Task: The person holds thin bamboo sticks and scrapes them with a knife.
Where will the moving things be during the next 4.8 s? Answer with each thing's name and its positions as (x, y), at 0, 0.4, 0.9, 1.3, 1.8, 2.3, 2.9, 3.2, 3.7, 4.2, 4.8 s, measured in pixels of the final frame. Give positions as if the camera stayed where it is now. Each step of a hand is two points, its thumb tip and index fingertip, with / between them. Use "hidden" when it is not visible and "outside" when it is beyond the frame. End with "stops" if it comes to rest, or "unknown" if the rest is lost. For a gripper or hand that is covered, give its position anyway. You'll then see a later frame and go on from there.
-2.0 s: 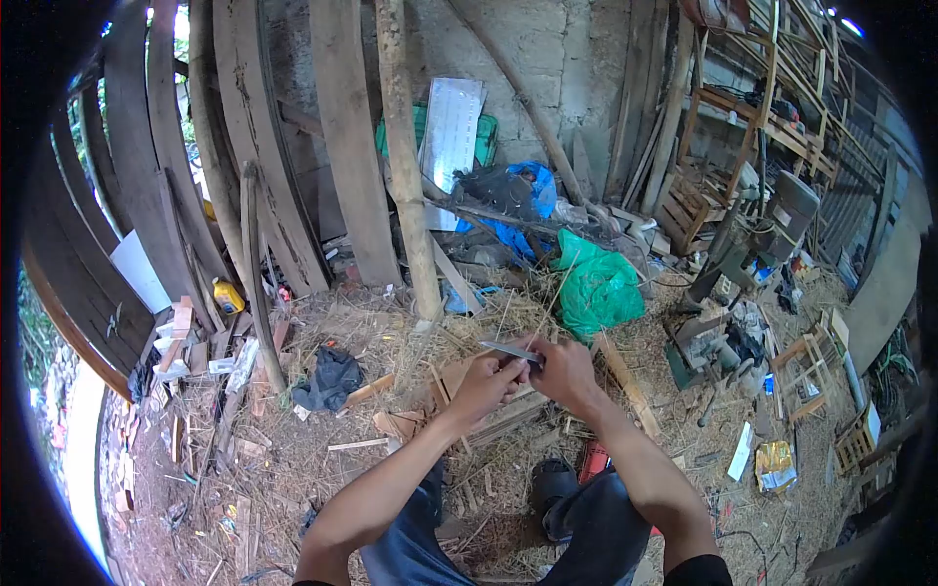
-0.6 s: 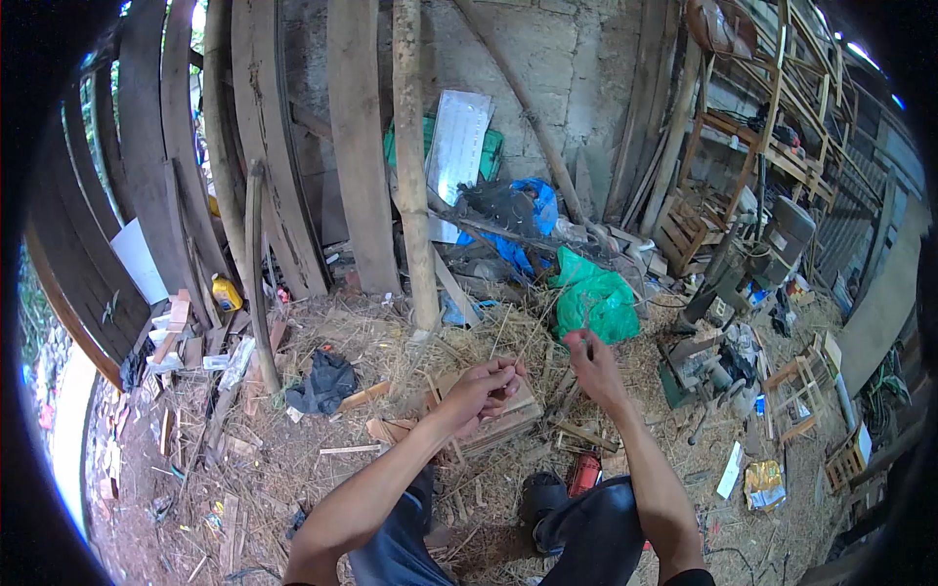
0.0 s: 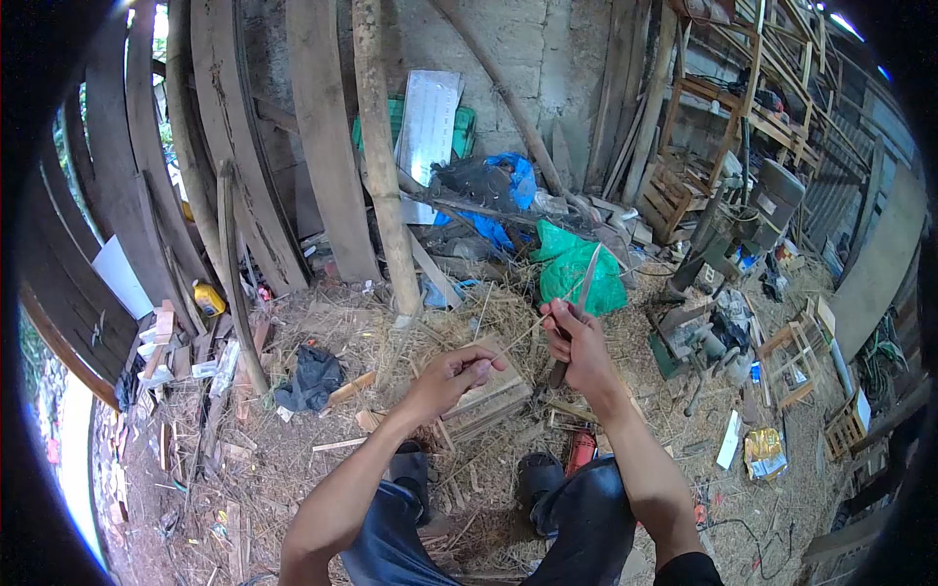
knife with dark handle: (577, 311) (556, 307) (509, 354) (519, 352) (572, 319) (497, 480) (508, 511) (537, 429) (528, 442) (483, 467) (527, 435)
thin bamboo stick: (533, 325) (471, 321) (531, 315) (541, 317) (516, 355) (521, 465) (526, 481) (510, 453) (503, 465) (499, 451) (496, 461)
left hand: (488, 363)/(499, 368) (473, 355)/(481, 354) (481, 357)/(485, 355) (494, 361)/(496, 359) (471, 394)/(473, 392) (463, 506)/(465, 497) (470, 535)/(475, 525) (459, 499)/(463, 493) (461, 511)/(464, 511) (455, 497)/(461, 495) (456, 496)/(461, 498)
right hand: (558, 301)/(545, 310) (553, 311)/(541, 310) (506, 343)/(497, 353) (518, 340)/(517, 351) (574, 326)/(565, 327) (502, 470)/(495, 472) (504, 502)/(503, 511) (540, 430)/(536, 438) (534, 444)/(527, 447) (484, 464)/(482, 474) (530, 435)/(520, 437)

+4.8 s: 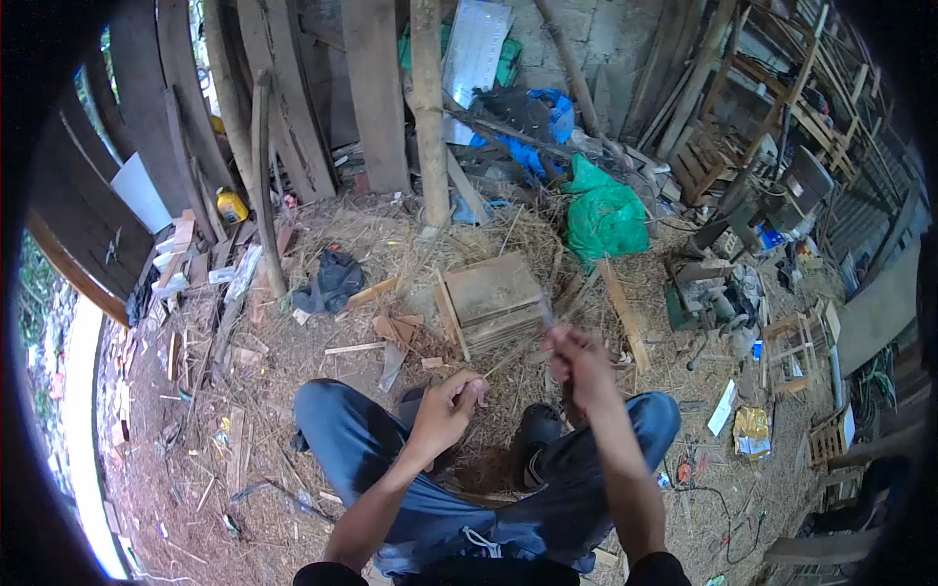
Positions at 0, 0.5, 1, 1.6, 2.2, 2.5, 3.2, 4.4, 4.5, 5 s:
knife with dark handle: (554, 333) (522, 355) (556, 328) (543, 372) (557, 335) (583, 325) (554, 349) (573, 342) (540, 370) (540, 375)
thin bamboo stick: (523, 353) (520, 349) (524, 363) (549, 361) (542, 350) (498, 343) (537, 368) (531, 350) (552, 355) (553, 359)
left hand: (480, 385)/(484, 389) (472, 401)/(478, 405) (496, 408)/(503, 407) (516, 393)/(525, 392) (508, 387)/(515, 385) (477, 385)/(483, 378) (507, 402)/(507, 394) (495, 393)/(496, 385) (506, 390)/(507, 385) (518, 394)/(521, 386)
right hand: (557, 332)/(547, 334) (523, 345)/(519, 363) (559, 328)/(547, 331) (546, 368)/(543, 378) (560, 333)/(556, 343) (586, 327)/(578, 326) (558, 352)/(547, 356) (578, 343)/(568, 340) (545, 367)/(533, 365) (542, 372)/(537, 378)

